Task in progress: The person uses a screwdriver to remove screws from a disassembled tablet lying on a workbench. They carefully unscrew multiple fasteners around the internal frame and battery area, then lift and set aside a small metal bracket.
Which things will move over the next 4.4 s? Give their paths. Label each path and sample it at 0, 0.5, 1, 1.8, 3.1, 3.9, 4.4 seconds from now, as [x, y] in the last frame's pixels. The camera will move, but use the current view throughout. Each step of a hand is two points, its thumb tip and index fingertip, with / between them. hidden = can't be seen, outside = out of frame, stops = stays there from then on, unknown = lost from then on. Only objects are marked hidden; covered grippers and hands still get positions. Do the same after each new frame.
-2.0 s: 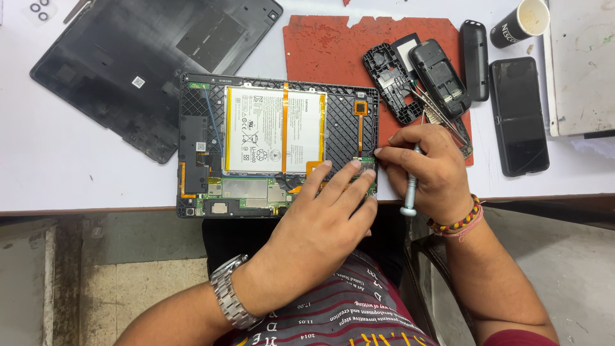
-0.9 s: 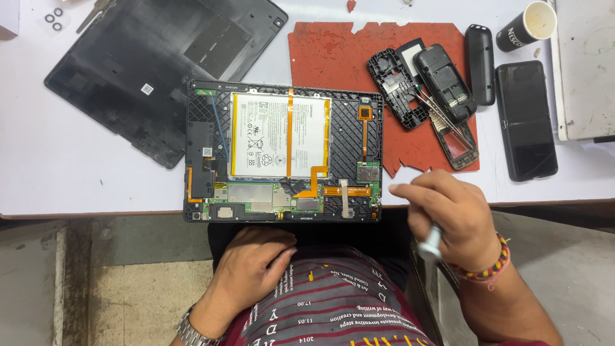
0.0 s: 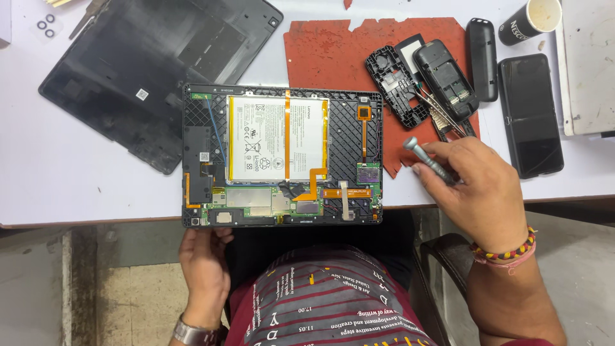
light blue precision screwdriver: [433, 164] [430, 149] [428, 141] [429, 145] [410, 215] [409, 213] [405, 212]
left hand: [204, 218]/[213, 218] [197, 247]/[201, 237] [209, 237]/[208, 222] [200, 237]/[170, 223] [219, 233]/[181, 229] [211, 237]/[178, 231] [304, 236]/[282, 199]
right hand: [417, 166]/[427, 150] [424, 154]/[432, 141] [424, 148]/[430, 137] [426, 151]/[432, 138] [389, 220]/[382, 184] [385, 219]/[380, 184] [383, 215]/[378, 180]

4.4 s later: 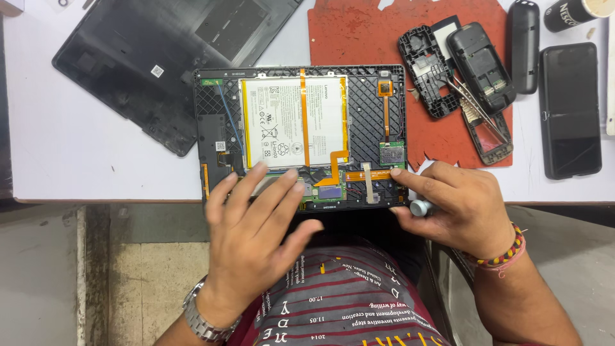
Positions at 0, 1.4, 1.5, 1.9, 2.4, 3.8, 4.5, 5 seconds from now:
light blue precision screwdriver: [422, 207] [418, 198] [418, 197] [418, 199] [443, 197] [512, 135] [491, 121] [497, 97]
left hand: [316, 226]/[296, 187] [317, 215]/[310, 174] [314, 216]/[306, 176] [252, 191]/[227, 164] [226, 186]/[217, 174] [217, 189]/[215, 181] [225, 159]/[216, 152] [158, 143]/[156, 135]
right hand: [398, 209]/[395, 172] [397, 204]/[394, 167] [397, 204]/[395, 168] [396, 203]/[395, 167] [412, 200]/[415, 168] [568, 134]/[513, 135] [495, 124]/[501, 116] [505, 98]/[502, 88]

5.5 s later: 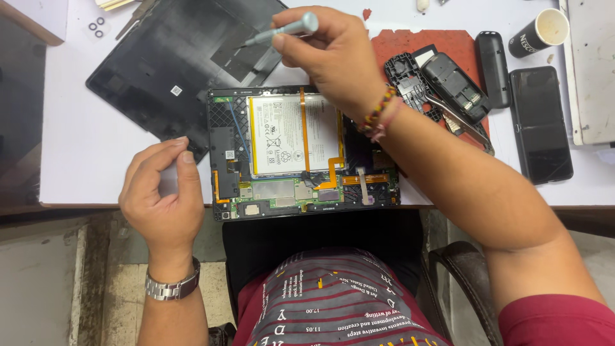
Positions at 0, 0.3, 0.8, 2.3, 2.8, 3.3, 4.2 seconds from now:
light blue precision screwdriver: [274, 35] [257, 40] [262, 37] [434, 157] [446, 145] [439, 149] [437, 181]
left hand: [187, 152]/[184, 150] [190, 151]/[187, 149] [192, 150]/[188, 143] [280, 156]/[278, 144] [220, 56]/[216, 52] [227, 43]/[215, 45] [335, 120]/[319, 102]
right hand: [276, 40]/[273, 21] [257, 46]/[252, 27] [266, 44]/[260, 25] [451, 163]/[447, 150] [467, 148]/[461, 140] [459, 152]/[456, 139] [446, 190]/[461, 172]

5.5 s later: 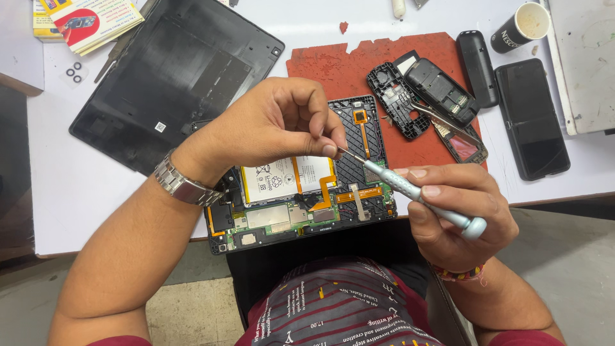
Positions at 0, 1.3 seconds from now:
left hand: [330, 146]/[313, 137] [335, 157]/[348, 131]
right hand: [413, 204]/[431, 188] [406, 183]/[423, 170]

